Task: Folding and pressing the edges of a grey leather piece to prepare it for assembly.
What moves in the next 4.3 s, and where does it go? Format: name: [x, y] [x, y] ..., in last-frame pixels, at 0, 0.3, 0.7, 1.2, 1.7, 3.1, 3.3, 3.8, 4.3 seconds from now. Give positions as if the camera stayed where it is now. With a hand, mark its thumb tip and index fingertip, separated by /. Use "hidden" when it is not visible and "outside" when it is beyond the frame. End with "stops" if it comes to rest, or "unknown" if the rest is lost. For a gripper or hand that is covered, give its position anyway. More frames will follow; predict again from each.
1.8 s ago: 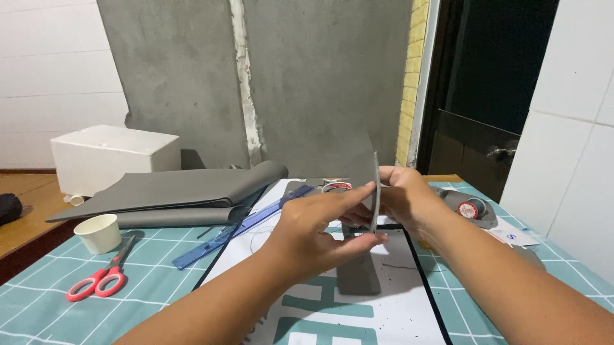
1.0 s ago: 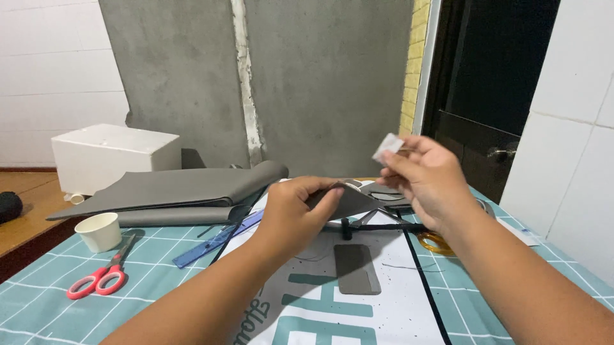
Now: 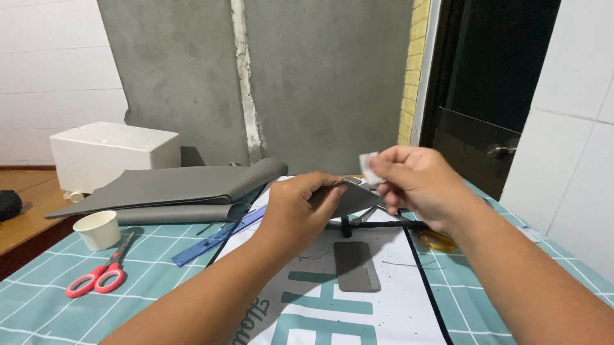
grey leather piece: [349, 199] [341, 202] [348, 200] [348, 203] [342, 196] [324, 205] [302, 217] [303, 243] [310, 234]
small folded white sandpaper: [370, 168] [353, 185] [381, 172] [363, 182] [386, 165] [375, 158] [365, 166] [357, 165] [353, 178]
left hand: [338, 188]/[339, 184] [338, 200]/[339, 190] [333, 191]/[335, 185] [340, 192]/[343, 186] [328, 183]/[331, 179] [299, 158]/[315, 165] [297, 159]/[313, 179] [328, 180]/[335, 204] [329, 186]/[339, 176]
right hand: [370, 161]/[372, 171] [351, 176]/[355, 183] [381, 169]/[384, 173] [363, 177]/[368, 177] [389, 156]/[391, 162] [383, 173]/[375, 168] [373, 176]/[363, 163] [367, 175]/[361, 168] [341, 200]/[353, 175]

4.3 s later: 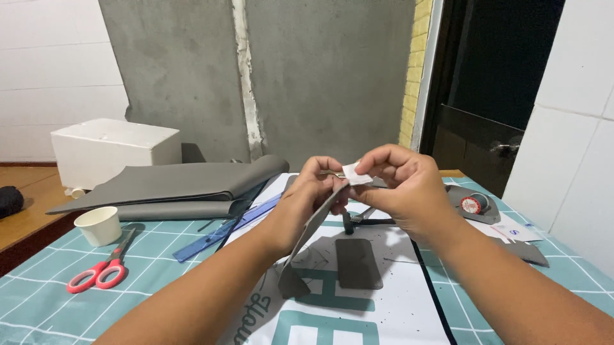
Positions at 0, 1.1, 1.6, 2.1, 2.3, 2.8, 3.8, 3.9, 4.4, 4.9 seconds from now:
grey leather piece: [312, 230] [332, 201] [341, 211] [344, 209] [342, 210] [343, 211] [344, 209] [341, 216] [343, 210] [339, 217]
small folded white sandpaper: [356, 173] [382, 147] [351, 161] [350, 155] [339, 157] [350, 158] [360, 154] [336, 165] [356, 155] [336, 164]
left hand: [331, 182]/[342, 172] [324, 173]/[327, 167] [344, 182]/[343, 173] [341, 178]/[343, 175] [337, 174]/[338, 175] [336, 176]/[342, 166] [333, 179]/[340, 172] stops
right hand: [344, 196]/[356, 171] [382, 154]/[389, 149] [361, 165]/[354, 161] [366, 164]/[357, 157] [356, 168]/[344, 159] [364, 163]/[354, 156] [370, 164]/[362, 152] [345, 176]/[332, 167] [371, 165]/[360, 155] [348, 175]/[336, 168]

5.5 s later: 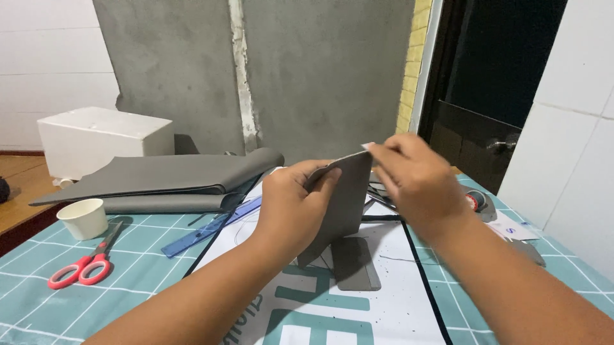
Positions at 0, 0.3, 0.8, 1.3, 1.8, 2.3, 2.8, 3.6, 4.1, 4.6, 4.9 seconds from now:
small folded white sandpaper: [368, 147] [361, 150] [337, 157] [367, 148] [340, 156] [348, 153] [364, 147] [338, 159] [366, 148] [341, 159] [355, 154]
right hand: [379, 164]/[371, 152] [371, 159]/[363, 151] [349, 168]/[339, 162] [378, 156]/[372, 149] [351, 166]/[339, 158] [358, 163]/[349, 156] [372, 159]/[364, 149] [352, 173]/[341, 161] [375, 160]/[370, 151] [352, 173]/[342, 164] [369, 163]/[358, 153]

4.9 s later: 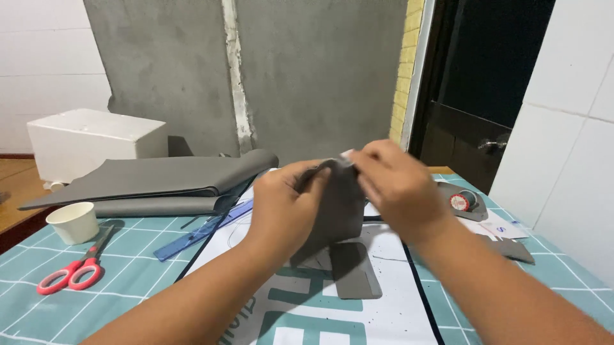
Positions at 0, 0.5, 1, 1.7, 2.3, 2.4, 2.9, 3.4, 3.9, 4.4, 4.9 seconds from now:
grey leather piece: [336, 211] [329, 206] [330, 204] [336, 172] [339, 184] [335, 179] [336, 179] [354, 187] [341, 190] [346, 192] [333, 196]
small folded white sandpaper: [347, 154] [324, 160] [353, 148] [393, 160] [356, 155] [359, 154] [363, 149] [347, 164] stops
left hand: [321, 168]/[325, 162] [316, 171]/[326, 164] [318, 167]/[327, 162] [310, 166]/[327, 154] [314, 171]/[334, 165] [322, 176]/[336, 170] [335, 189]/[335, 172] [344, 190]/[343, 188] [332, 178]/[328, 181] [336, 193]/[337, 194] [320, 170]/[316, 196]
right hand: [361, 162]/[350, 153] [343, 170]/[326, 164] [365, 157]/[356, 150] [399, 165]/[397, 145] [361, 197]/[349, 166] [360, 184]/[351, 165] [367, 168]/[355, 162] [352, 185]/[345, 176] [355, 186]/[348, 180] stops

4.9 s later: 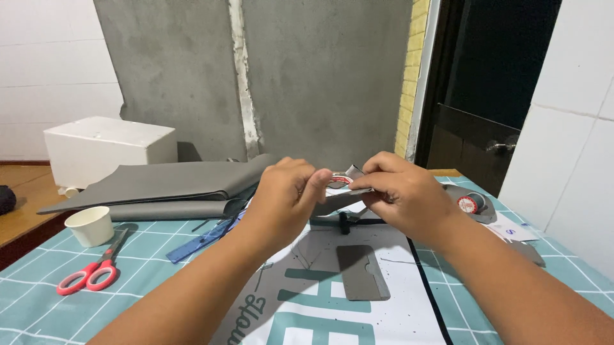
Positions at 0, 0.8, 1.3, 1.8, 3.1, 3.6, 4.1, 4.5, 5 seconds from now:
grey leather piece: [340, 199] [344, 201] [351, 201] [350, 189] [349, 190] [353, 188] [352, 196] [354, 199] [343, 203]
small folded white sandpaper: [354, 172] [352, 176] [357, 169] [380, 152] [372, 152] [368, 155] [364, 159] [364, 153] [358, 184]
left hand: [327, 174]/[324, 200] [337, 190]/[337, 189] [335, 197]/[356, 179] [317, 181]/[325, 170] [326, 176]/[326, 173] [323, 177]/[322, 163] [336, 191]/[334, 173] [340, 190]/[340, 184] [349, 197]/[346, 192]
right hand: [362, 194]/[353, 185] [353, 194]/[348, 192] [359, 185]/[353, 184] [381, 165]/[377, 166] [379, 160]/[367, 162] [390, 157]/[378, 162] [368, 181]/[363, 169] [368, 169]/[359, 163] [362, 188]/[356, 167]

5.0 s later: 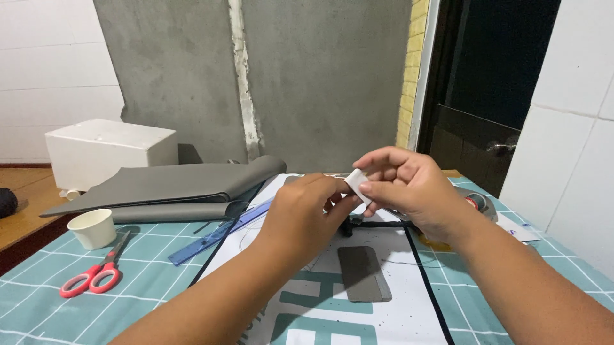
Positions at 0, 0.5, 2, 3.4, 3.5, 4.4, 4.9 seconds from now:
grey leather piece: [343, 203] [339, 202] [334, 204] [332, 205] [331, 203] [332, 201] [348, 199]
small folded white sandpaper: [359, 185] [379, 181] [374, 188] [362, 191] [384, 178] [371, 222] [381, 198]
right hand: [362, 189]/[356, 167] [376, 173]/[378, 170] [372, 177]/[373, 176] [359, 184]/[361, 176] [384, 170]/[385, 166] [361, 218]/[349, 189] [375, 190]/[364, 175]

